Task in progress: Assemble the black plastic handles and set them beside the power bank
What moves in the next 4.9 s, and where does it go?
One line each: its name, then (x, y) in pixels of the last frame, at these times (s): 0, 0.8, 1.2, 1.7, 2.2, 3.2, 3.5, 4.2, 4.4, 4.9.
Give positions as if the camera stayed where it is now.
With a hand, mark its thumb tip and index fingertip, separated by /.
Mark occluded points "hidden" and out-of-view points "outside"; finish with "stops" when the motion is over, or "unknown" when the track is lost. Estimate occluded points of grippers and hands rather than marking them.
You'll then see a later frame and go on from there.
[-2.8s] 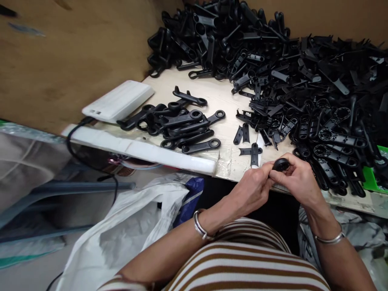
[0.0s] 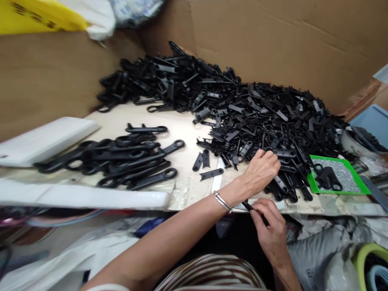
black plastic handle cover: (250, 208) (233, 183) (221, 175) (220, 175) (217, 176) (224, 181) (223, 180) (213, 181) (212, 183) (216, 180)
black ring-end handle body: hidden (194, 169) (198, 174) (207, 179) (207, 180) (216, 183) (214, 184) (203, 187) (202, 188) (209, 185)
left hand: (276, 168)/(274, 170) (212, 174)/(225, 166) (215, 176)/(233, 173) (226, 182)/(239, 172) (222, 186)/(228, 195) (225, 189)/(235, 185) (225, 183)/(233, 190) (217, 181)/(223, 194) (216, 182)/(222, 196) (218, 187)/(227, 183)
right hand: (256, 211)/(250, 212) (235, 185)/(242, 173) (226, 177)/(231, 166) (226, 176)/(231, 168) (230, 173)/(230, 161) (233, 174)/(233, 169) (235, 172)/(236, 166) (230, 167)/(228, 172) (231, 169)/(227, 174) (220, 183)/(224, 165)

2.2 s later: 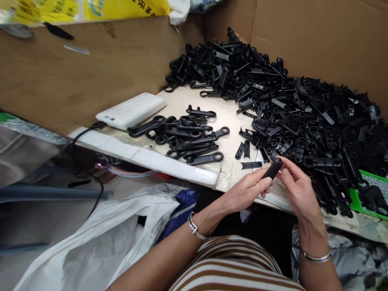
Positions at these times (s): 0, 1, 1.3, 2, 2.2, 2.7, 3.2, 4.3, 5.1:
black plastic handle cover: (273, 170) (276, 175) (276, 175) (268, 174) (267, 175) (271, 173) (269, 179) (266, 182) (195, 126)
black ring-end handle body: (271, 172) (274, 177) (273, 178) (264, 178) (263, 179) (269, 177) (268, 180) (263, 184) (193, 128)
black plastic handle cover: (252, 165) (252, 165) (252, 165) (252, 165) (252, 165) (252, 165) (252, 165) (252, 165) (271, 183)
left hand: (275, 180)/(276, 190) (272, 183)/(279, 181) (276, 178)/(278, 186) (270, 174)/(270, 188) (267, 175)/(268, 189) (268, 180)/(273, 178) (271, 185)/(274, 176) (264, 193)/(269, 194) (288, 151)/(290, 151)
right hand: (282, 169)/(277, 157) (282, 171)/(279, 165) (282, 169)/(281, 163) (280, 164)/(272, 167) (282, 166)/(270, 169) (269, 176)/(272, 159) (270, 185)/(274, 161) (277, 175)/(276, 172) (280, 186)/(275, 187)

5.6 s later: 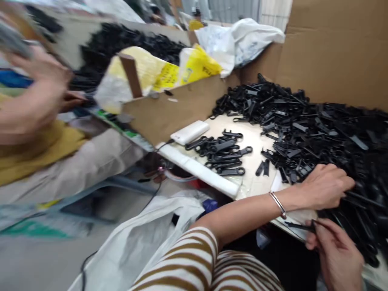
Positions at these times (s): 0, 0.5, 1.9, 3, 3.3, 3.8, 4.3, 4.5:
black plastic handle cover: (300, 226) (290, 208) (286, 194) (283, 190) (286, 190) (293, 204) (295, 204) (294, 208)
black ring-end handle body: (361, 198) (281, 191) (285, 197) (281, 192) (284, 192) (291, 206) (293, 207) (293, 210)
left hand: (337, 191)/(342, 191) (283, 185)/(290, 193) (288, 202)/(294, 200) (287, 197)/(292, 193) (287, 197)/(292, 190) (286, 205)/(290, 202) (284, 206)/(288, 206) (284, 208)/(288, 211)
right hand: (313, 224)/(315, 219) (301, 205)/(302, 199) (296, 191)/(292, 185) (295, 194)/(292, 186) (281, 203)/(284, 195) (294, 207)/(290, 203) (291, 208)/(292, 200) (290, 210)/(291, 208)

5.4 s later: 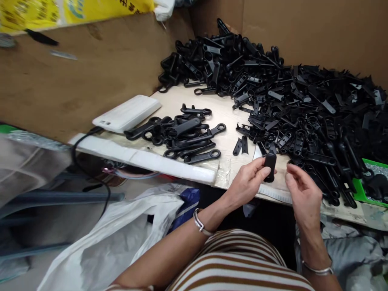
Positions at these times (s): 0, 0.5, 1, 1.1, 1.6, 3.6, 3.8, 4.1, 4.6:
black plastic handle cover: (270, 164) (278, 173) (278, 167) (276, 165) (285, 173) hidden hidden hidden hidden
black ring-end handle body: (270, 168) (275, 176) (273, 165) (274, 161) (285, 174) hidden hidden hidden hidden
black plastic handle cover: (244, 145) (244, 145) (244, 145) (244, 145) (244, 145) (265, 171) (267, 167) (287, 168) (272, 163)
black ring-end handle body: hidden hidden hidden hidden hidden hidden hidden (271, 122) (261, 162)
left hand: (274, 170)/(279, 169) (277, 182)/(284, 173) (275, 174)/(273, 155) (279, 173)/(275, 156) (277, 184)/(285, 182) (299, 150)/(298, 151) (299, 147)/(302, 150) (272, 121)/(271, 120) (266, 148)/(272, 150)
right hand: (282, 175)/(286, 165) (283, 168)/(281, 165) (285, 169)/(284, 166) (284, 170)/(282, 170) (273, 176)/(278, 167) (269, 176)/(265, 172) (276, 173)/(268, 170) (290, 167)/(288, 163) (277, 162)/(278, 153)

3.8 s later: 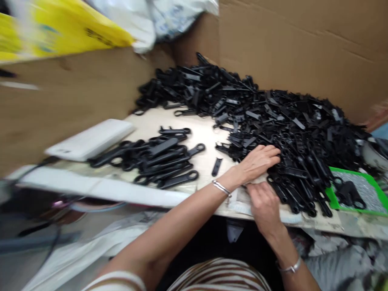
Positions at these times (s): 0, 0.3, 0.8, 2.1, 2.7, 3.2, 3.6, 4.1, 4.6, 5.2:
black plastic handle cover: (246, 185) (265, 185) (248, 182) (244, 178) (245, 195) (241, 191) (247, 194) (250, 191) (250, 187) (244, 188)
black ring-end handle body: hidden (247, 142) (238, 182) (246, 179) (248, 196) (242, 193) (248, 197) (250, 193) (249, 189) (242, 189)
left hand: (275, 162)/(279, 165) (245, 142)/(245, 141) (238, 169)/(248, 168) unknown
right hand: (254, 191)/(247, 188) (268, 183)/(267, 179) (254, 180)/(256, 170) (247, 186)/(248, 169) (251, 190)/(248, 180) (248, 185)/(246, 184) (248, 194)/(246, 186) (256, 192)/(254, 184) (255, 184)/(254, 181) (254, 182)/(256, 178)

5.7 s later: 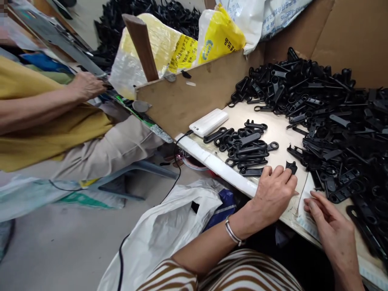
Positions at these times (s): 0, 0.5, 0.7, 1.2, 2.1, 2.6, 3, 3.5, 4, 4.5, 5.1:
black plastic handle cover: hidden (316, 178) (316, 178) (327, 192) (338, 219) (387, 254) (364, 250) (356, 228) (348, 220) (352, 225) (342, 217)
black ring-end handle body: hidden hidden hidden (354, 191) (354, 191) (354, 191) (367, 184) (358, 228) (348, 224) (353, 228) (342, 220)
left hand: (296, 188)/(291, 182) (285, 184)/(279, 189) (304, 194)/(299, 199) (305, 195)/(304, 198) (340, 207)/(335, 203) (378, 267)/(375, 256) (348, 200)/(353, 204) (369, 229)/(359, 224) (352, 237)/(361, 215) (344, 234)/(362, 224) (336, 225)/(351, 218)
right hand: (309, 202)/(310, 194) (315, 206)/(311, 200) (339, 208)/(333, 202) (332, 200)/(326, 201) (345, 228)/(336, 224) (376, 243)/(360, 235) (363, 250)/(351, 238) (356, 226)/(357, 217) (356, 220)/(350, 213) (361, 221)/(348, 203) (352, 215)/(341, 204)

